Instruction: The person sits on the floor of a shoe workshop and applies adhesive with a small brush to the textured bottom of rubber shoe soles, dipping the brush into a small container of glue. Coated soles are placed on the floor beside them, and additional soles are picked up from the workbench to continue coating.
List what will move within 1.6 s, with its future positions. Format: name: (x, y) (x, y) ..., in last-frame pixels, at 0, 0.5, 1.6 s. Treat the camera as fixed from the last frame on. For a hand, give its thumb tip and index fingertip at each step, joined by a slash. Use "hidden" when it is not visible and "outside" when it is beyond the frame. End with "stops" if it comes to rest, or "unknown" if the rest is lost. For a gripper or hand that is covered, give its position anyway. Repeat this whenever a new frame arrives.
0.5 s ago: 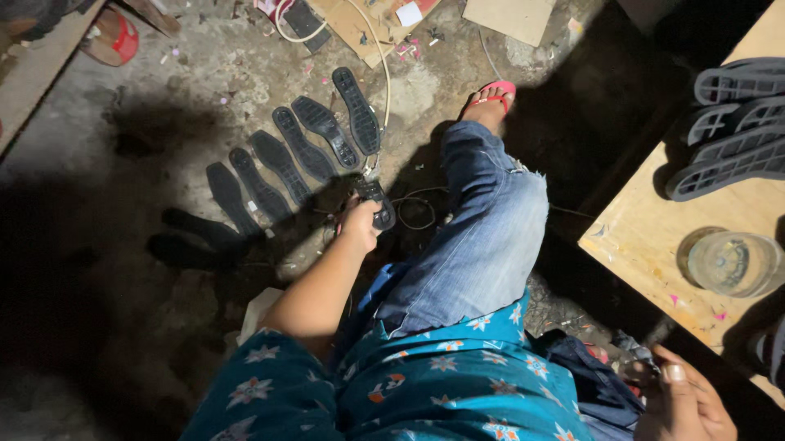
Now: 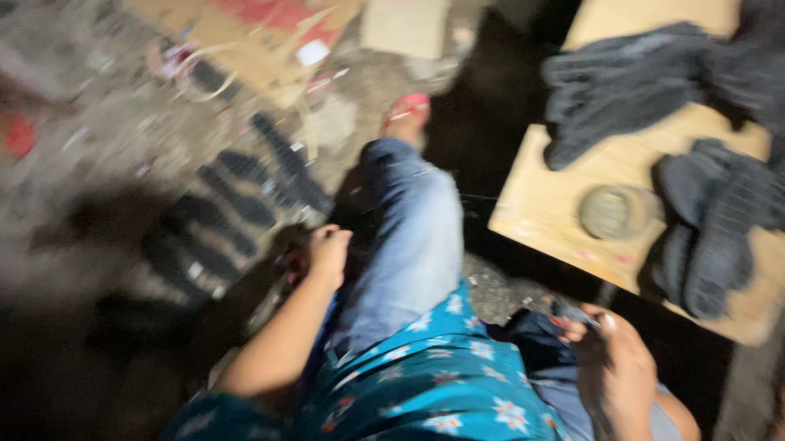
black rubber shoe sole: (724, 239) (724, 239) (763, 227)
small glue brush: (573, 314) (582, 342) (597, 344)
left hand: (355, 219)/(351, 215) (632, 296)/(670, 286) outside

